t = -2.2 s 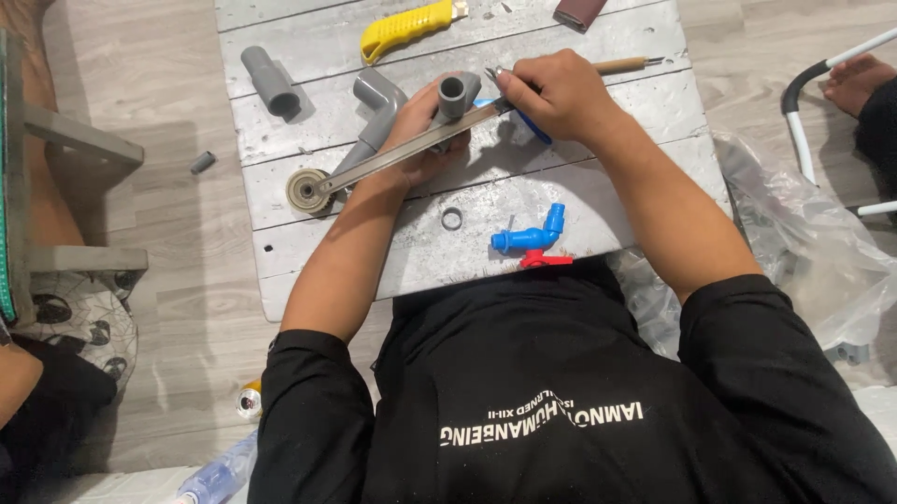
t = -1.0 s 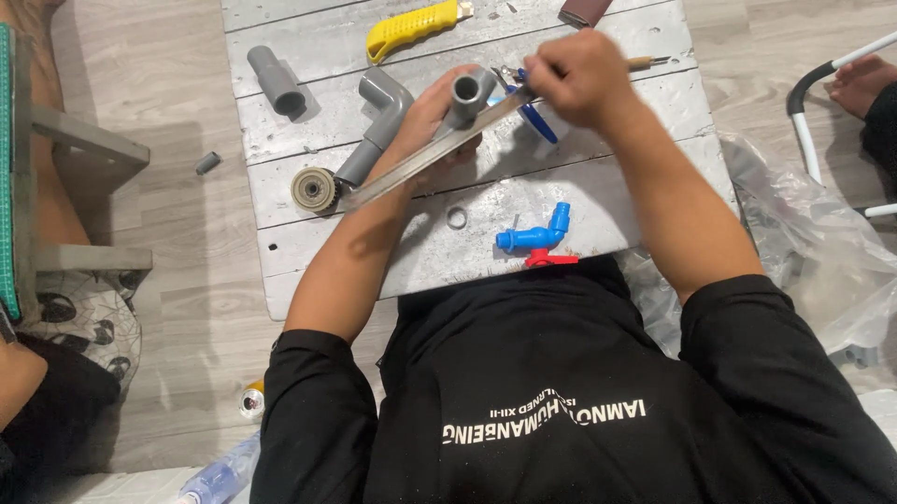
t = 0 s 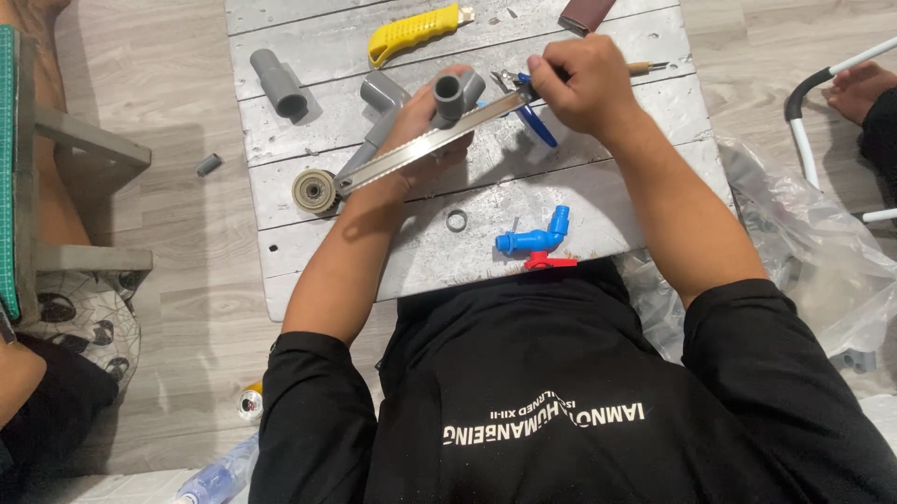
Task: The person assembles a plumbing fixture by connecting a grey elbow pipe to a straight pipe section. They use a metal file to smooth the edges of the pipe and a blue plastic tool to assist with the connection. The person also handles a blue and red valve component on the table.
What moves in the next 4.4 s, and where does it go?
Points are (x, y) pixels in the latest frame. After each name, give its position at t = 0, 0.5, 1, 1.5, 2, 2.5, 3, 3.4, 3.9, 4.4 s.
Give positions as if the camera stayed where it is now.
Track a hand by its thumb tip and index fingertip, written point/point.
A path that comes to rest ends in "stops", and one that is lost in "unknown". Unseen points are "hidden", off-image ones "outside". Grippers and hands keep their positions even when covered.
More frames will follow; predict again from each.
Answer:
grey PVC pipe fitting: (453, 101) (443, 95) (428, 85) (421, 82) (415, 80) (409, 76) (418, 81) (428, 85) (432, 88) (408, 75)
thin metal hand saw with black handle: (448, 133) (442, 117) (444, 98) (442, 94) (435, 94) (428, 91) (434, 94) (417, 106) (420, 110) (433, 85)
left hand: (447, 75)/(472, 66) (448, 78)/(463, 68) (413, 57)/(434, 41) (408, 51)/(429, 36) (402, 49)/(424, 54) (401, 64)/(419, 42) (401, 45)/(425, 34) (419, 57)/(441, 48) (423, 56)/(442, 59) (399, 55)/(417, 42)
right hand: (535, 61)/(549, 90) (530, 58)/(546, 88) (537, 44)/(549, 78) (542, 44)/(558, 82) (535, 44)/(547, 79) (526, 48)/(535, 87) (535, 42)/(547, 78) (516, 56)/(526, 90) (515, 55)/(526, 89) (534, 41)/(545, 78)

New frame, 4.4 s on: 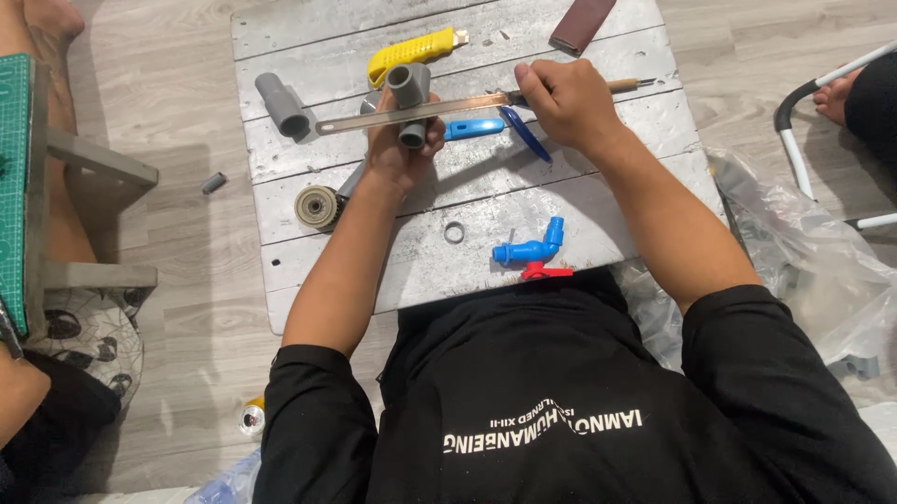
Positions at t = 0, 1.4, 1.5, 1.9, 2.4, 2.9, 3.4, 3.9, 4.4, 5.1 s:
left hand: (401, 84)/(417, 73) (412, 87)/(427, 77) (412, 86)/(426, 79) (407, 85)/(427, 75) (412, 84)/(431, 82) (395, 84)/(412, 73) (394, 85)/(413, 75) (395, 86)/(412, 75) (394, 88)/(414, 79) (413, 86)/(435, 82)

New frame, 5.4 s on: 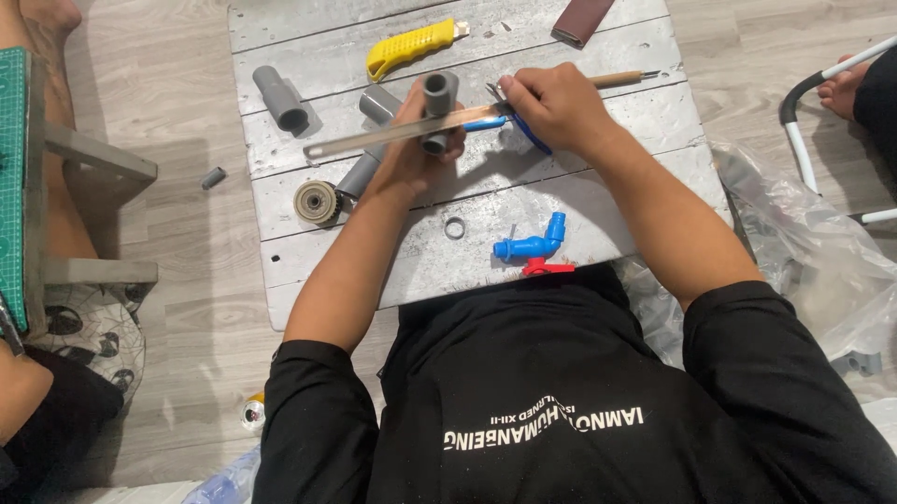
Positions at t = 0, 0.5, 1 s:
grey PVC pipe fitting: (439, 109) (430, 106) (403, 96)
thin metal hand saw with black handle: (423, 127) (428, 121) (456, 93)
left hand: (433, 78)/(449, 85) (420, 78)/(439, 74) (401, 87)/(421, 84)
right hand: (506, 81)/(520, 109) (510, 77)/(520, 110) (542, 41)/(555, 77)

